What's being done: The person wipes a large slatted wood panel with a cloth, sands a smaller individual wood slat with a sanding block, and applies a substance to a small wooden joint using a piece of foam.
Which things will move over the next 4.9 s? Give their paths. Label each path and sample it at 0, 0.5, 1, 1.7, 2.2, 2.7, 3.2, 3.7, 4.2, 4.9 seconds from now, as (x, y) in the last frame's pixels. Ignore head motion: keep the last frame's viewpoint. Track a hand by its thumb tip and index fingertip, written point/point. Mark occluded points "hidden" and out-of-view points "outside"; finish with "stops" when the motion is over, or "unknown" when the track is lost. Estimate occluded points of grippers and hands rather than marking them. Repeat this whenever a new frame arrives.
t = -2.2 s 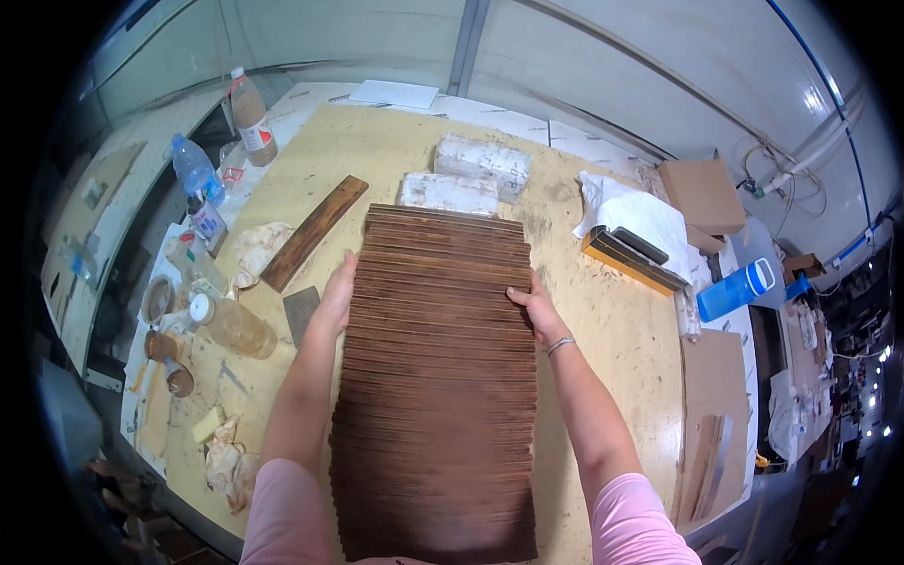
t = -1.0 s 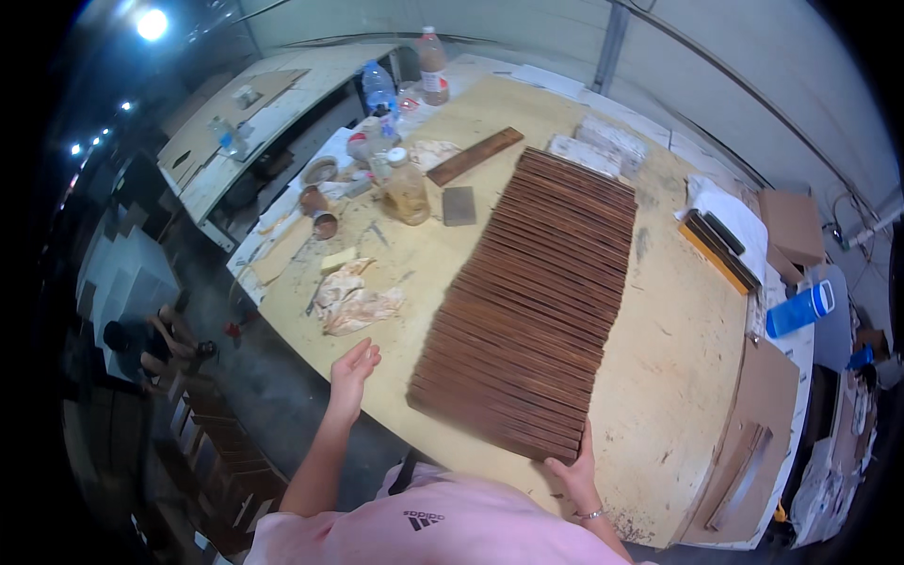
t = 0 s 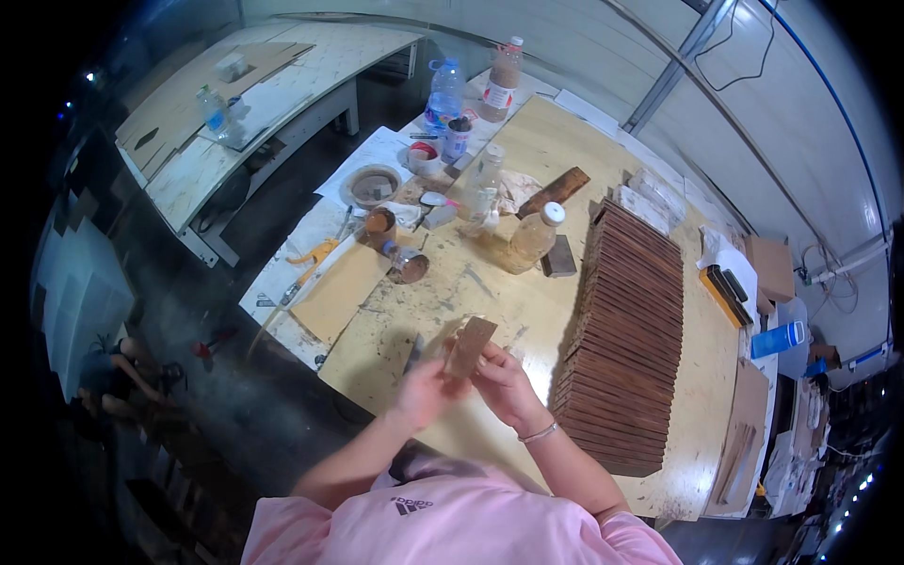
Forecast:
yellow foam sponge with brown-stained face: (470, 346) (500, 350) (489, 353) (474, 347) (455, 330) (429, 284) (412, 252) (405, 246) (390, 244) (391, 255)
left hand: (441, 358)/(460, 358) (368, 354)/(370, 350) (354, 241)/(353, 236) (372, 242)/(373, 236) (375, 241)/(375, 237) (367, 224)/(365, 221) (361, 228)/(359, 226) (343, 234)/(343, 235) (348, 245)/(348, 247) (363, 262)/(364, 260)
right hand: (477, 363)/(462, 339) (502, 357)/(497, 339) (496, 359)/(489, 342) (484, 349)/(475, 335) (465, 332)/(455, 315) (439, 277)/(432, 279) (422, 241)/(418, 252) (414, 234)/(404, 245) (404, 236)/(394, 243) (403, 244)/(391, 248)

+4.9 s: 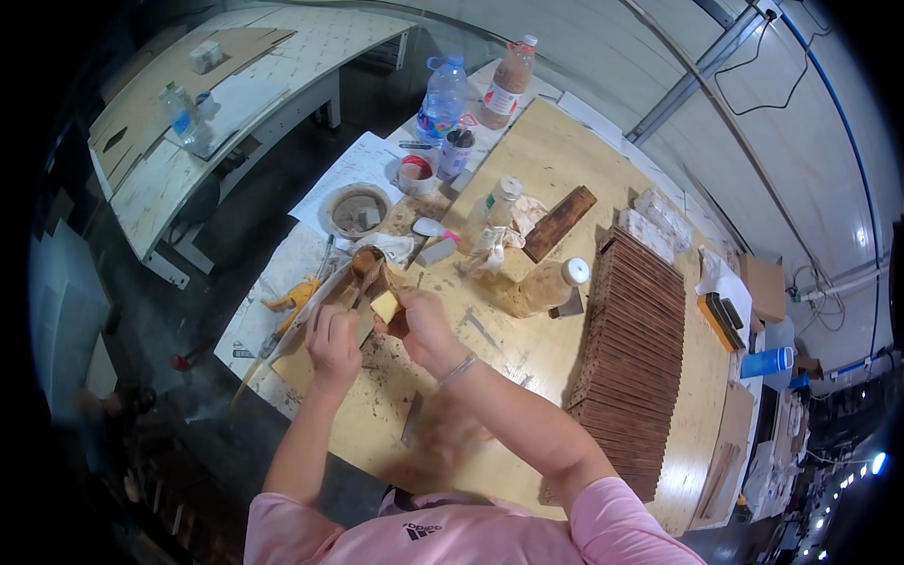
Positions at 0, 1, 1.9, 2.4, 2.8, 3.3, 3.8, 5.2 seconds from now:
yellow foam sponge with brown-stained face: (380, 295) (389, 296) (394, 308) (472, 314) (470, 334) (454, 347) (391, 371) (329, 328)
flat metal scraper with brown paste: (363, 288) (359, 274) (369, 281) (399, 336) (408, 339) (419, 342) stops
left hand: (351, 317)/(353, 317) (336, 291)/(339, 293) (345, 299)/(348, 301) (379, 348)/(375, 350) (404, 346)/(401, 338) (282, 338)/(278, 329) (369, 378)/(375, 360) (320, 341)/(316, 333)
right hand: (395, 288)/(382, 293) (407, 295)/(395, 298) (411, 301)/(399, 304) (490, 321)/(473, 312) (490, 337)/(472, 331) (467, 354)/(453, 342) (422, 374)/(409, 365) (507, 457)/(495, 454)

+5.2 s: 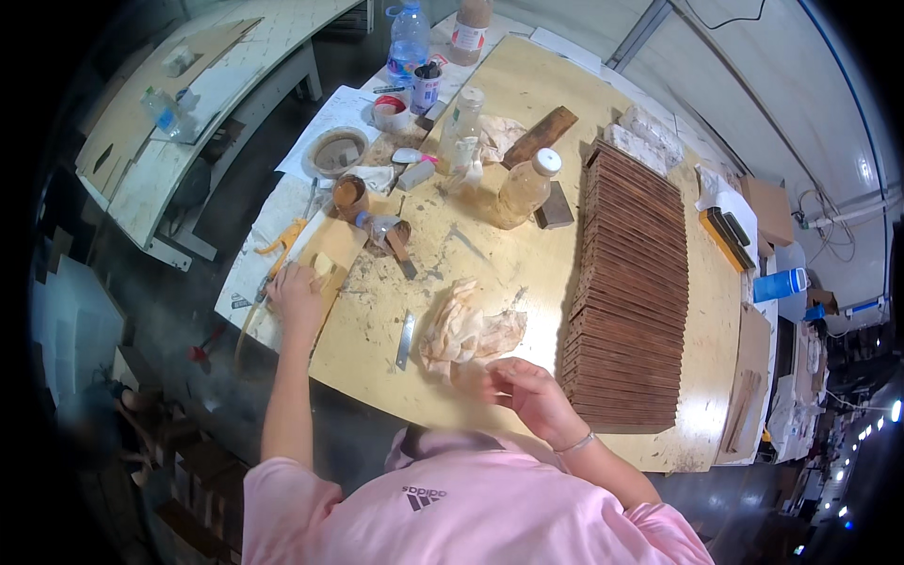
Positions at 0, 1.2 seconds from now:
yellow foam sponge with brown-stained face: (321, 267) (300, 245)
left hand: (313, 282)/(309, 274) (305, 266)/(295, 258)
right hand: (504, 370)/(492, 369) (515, 401)/(505, 402)

